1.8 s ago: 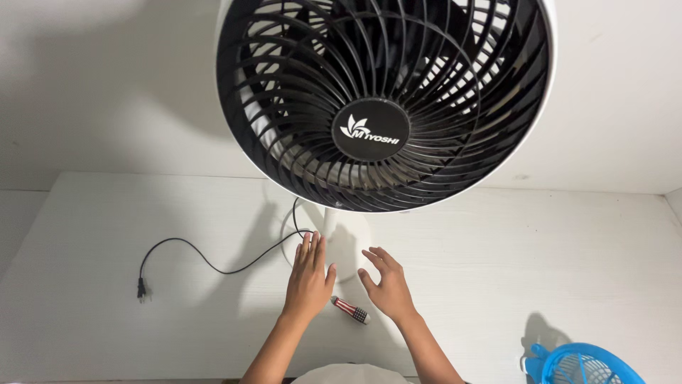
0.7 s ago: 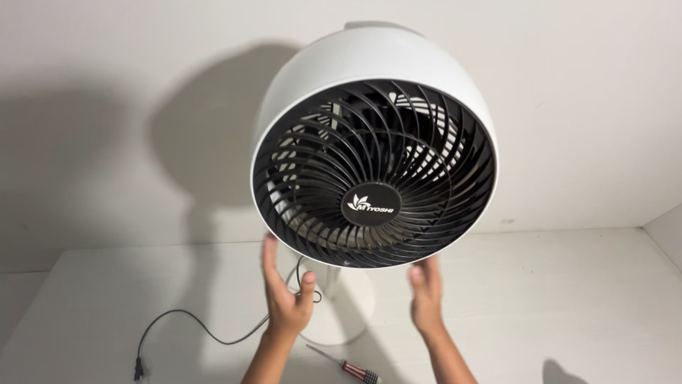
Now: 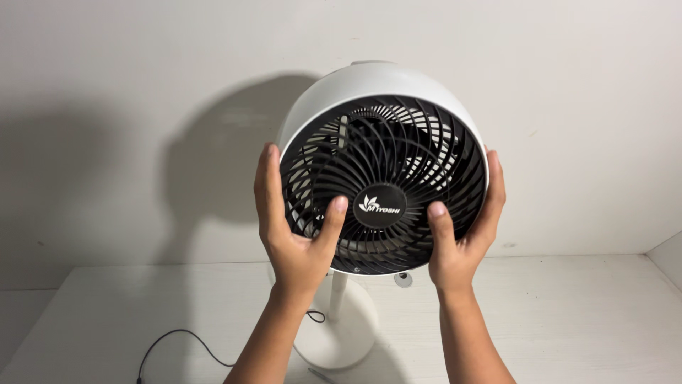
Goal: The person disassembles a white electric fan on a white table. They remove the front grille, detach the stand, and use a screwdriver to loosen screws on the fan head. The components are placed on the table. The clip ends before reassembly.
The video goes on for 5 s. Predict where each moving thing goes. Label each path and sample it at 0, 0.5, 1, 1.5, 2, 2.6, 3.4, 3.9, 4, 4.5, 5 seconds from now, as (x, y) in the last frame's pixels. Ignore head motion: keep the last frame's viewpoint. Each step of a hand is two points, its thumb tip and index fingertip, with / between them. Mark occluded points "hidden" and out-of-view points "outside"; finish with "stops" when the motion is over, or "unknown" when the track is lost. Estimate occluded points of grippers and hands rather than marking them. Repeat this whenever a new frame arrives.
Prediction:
white fan head with black grille: (382, 176) (377, 179) (386, 172) (357, 174) (364, 173) (383, 169) (347, 178) (234, 246) (232, 255) (232, 287) (224, 309)
round white fan base: (335, 325) (335, 325) (335, 325) (335, 325) (335, 325) (335, 325) (377, 254) (440, 224) (439, 230) (452, 253) (453, 250)
white extension pole tube: (336, 303) (336, 303) (336, 303) (336, 303) (336, 303) (336, 303) (381, 245) (405, 214) (403, 219) (410, 245) (413, 247)
left hand: (342, 196)/(273, 148) (337, 184)/(269, 140) (365, 205)/(288, 158) (312, 189)/(251, 148) (319, 215)/(250, 170) (304, 246)/(319, 230) (348, 247)/(340, 233) (313, 245)/(303, 240) (304, 251)/(294, 249) (288, 279)/(282, 285) (279, 296)/(278, 304)
right hand: (434, 199)/(491, 157) (431, 184)/(479, 141) (452, 175)/(483, 125) (404, 203)/(462, 161) (409, 231)/(472, 185) (341, 270)/(340, 260) (374, 271)/(371, 260) (398, 275)/(391, 264) (390, 280)/(386, 269) (374, 306)/(372, 294) (368, 313)/(363, 300)

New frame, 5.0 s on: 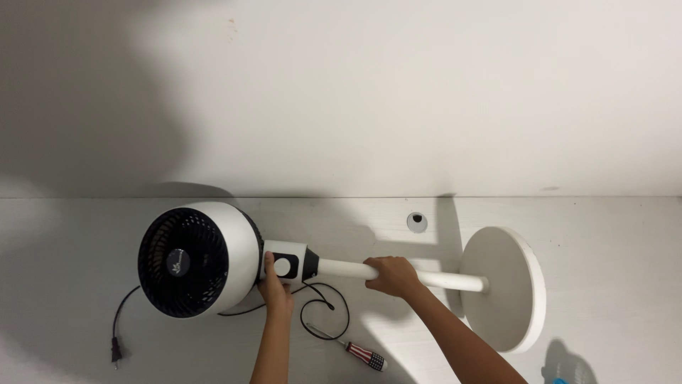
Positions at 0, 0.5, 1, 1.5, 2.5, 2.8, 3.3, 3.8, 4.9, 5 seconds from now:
white fan head with black grille: (208, 259) (210, 255) (201, 258) (200, 264) (226, 266) (223, 274) (212, 275) (215, 274) (210, 262) (209, 263)
round white fan base: (502, 289) (516, 290) (498, 293) (508, 318) (562, 309) (560, 312) (550, 320) (585, 329) (512, 298) (530, 303)
white extension pole tube: (442, 281) (454, 281) (419, 280) (470, 339) (509, 318) (508, 318) (482, 310) (479, 308) (484, 296) (483, 296)
left hand: (269, 256)/(270, 256) (267, 254)/(265, 255) (255, 262)/(261, 262) (336, 330)/(335, 311) (423, 298)/(417, 289) (423, 297)/(420, 289) (424, 296)/(422, 289) (424, 292)/(421, 284) (427, 287)/(424, 279) (426, 287)/(423, 280)
right hand: (370, 283)/(367, 266) (364, 282)/(363, 263) (442, 293)/(448, 279) (491, 316)/(509, 309) (479, 313)/(476, 325) (479, 320)/(479, 322) (476, 337)/(481, 345) (492, 328)/(518, 311) (491, 331)/(480, 322) (501, 317)/(485, 309)

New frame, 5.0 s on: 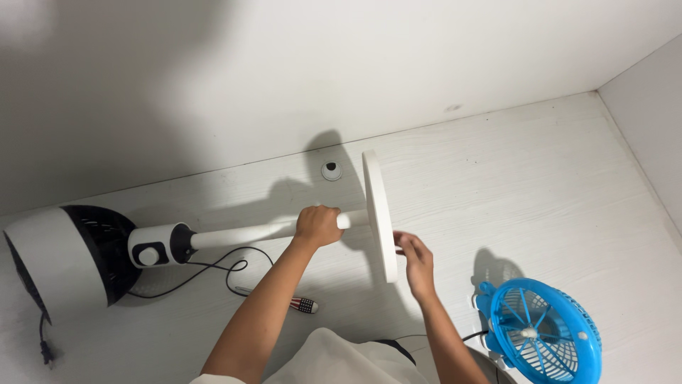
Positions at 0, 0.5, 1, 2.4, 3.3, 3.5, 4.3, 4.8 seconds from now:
white fan head with black grille: (80, 260) (75, 262) (74, 263) (72, 268) (70, 271) (71, 267) (68, 269) (75, 276)
round white fan base: (379, 217) (380, 219) (381, 214) (382, 220) (382, 224) (381, 221) (381, 224) (434, 207)
right hand: (403, 238)/(393, 234) (388, 197)/(383, 199) (403, 220)/(389, 217) (376, 279)/(409, 247) (380, 287)/(406, 258) (378, 263)/(415, 232) (382, 268)/(386, 266) (433, 243)/(436, 240)

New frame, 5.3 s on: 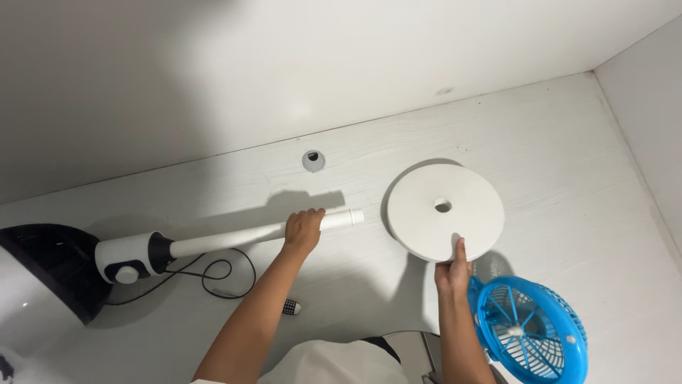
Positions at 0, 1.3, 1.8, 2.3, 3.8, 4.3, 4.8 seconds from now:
white fan head with black grille: (51, 283) (64, 295) (64, 272) (61, 279) (58, 284) (56, 280) (53, 282)
round white fan base: (444, 211) (426, 212) (432, 211) stops
white extension pole tube: (318, 223) (331, 230) (336, 238) (337, 248) (343, 243) stops
left hand: (314, 227)/(320, 216) (313, 237)/(316, 224) (266, 255)/(271, 235) (268, 258)/(273, 244) (278, 252)/(274, 252) (275, 254)/(273, 252) (271, 253)/(274, 250)
right hand: (460, 240)/(464, 234) (421, 260)/(445, 255) (374, 274)/(392, 253) (316, 258)/(311, 240) (313, 257)/(316, 252) (316, 252)/(320, 249) (307, 261)/(312, 248)

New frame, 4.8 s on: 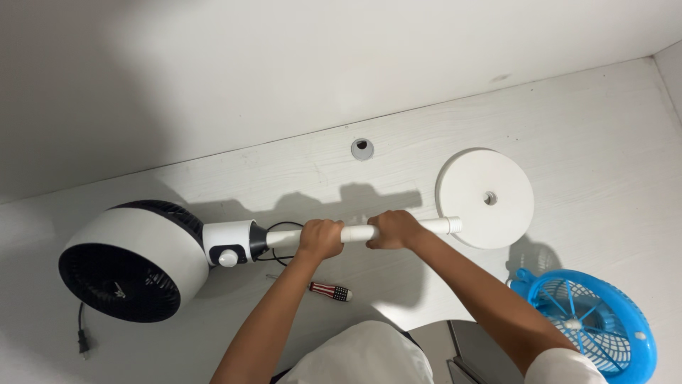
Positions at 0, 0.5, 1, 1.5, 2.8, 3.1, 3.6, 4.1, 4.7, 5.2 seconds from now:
right hand: (373, 248)/(376, 235) (377, 229)/(384, 229) (369, 241)/(379, 236) (373, 249)/(378, 232) (376, 240)/(378, 230) (368, 240)/(372, 234) (371, 249)/(372, 230) (365, 246)/(370, 229) (371, 239)/(367, 221) (377, 249)/(366, 226)

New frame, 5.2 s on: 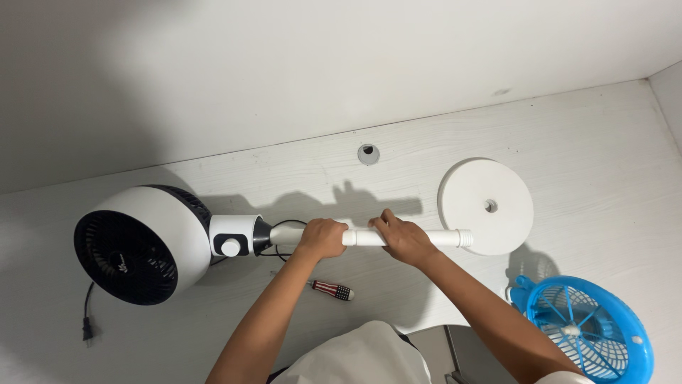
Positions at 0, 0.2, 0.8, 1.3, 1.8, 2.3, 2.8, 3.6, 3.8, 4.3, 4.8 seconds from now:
white fan head with black grille: (149, 244) (149, 244) (149, 246) (148, 245) (148, 250) (147, 251) (149, 256) (139, 263) (138, 262) (139, 260) (143, 260)
white extension pole tube: (415, 238) (414, 239) (415, 239) (428, 253) (471, 218) (536, 193) (541, 193) (486, 202) (486, 204) stops
left hand: (339, 247)/(342, 240) (339, 247)/(342, 240) (340, 249)/(342, 241) (340, 248)/(342, 240) (338, 238)/(341, 229) (337, 247)/(342, 232) (334, 248)/(340, 234) (315, 254)/(323, 236) stops
right hand: (382, 247)/(372, 224) (369, 254)/(373, 230) (368, 251)/(374, 231) (385, 247)/(385, 230) (460, 203)/(484, 188) (546, 184)/(576, 181) (560, 182)/(589, 179) (510, 193)/(543, 196) (498, 192)/(509, 186) (479, 204)/(484, 195) (475, 207)/(478, 198)

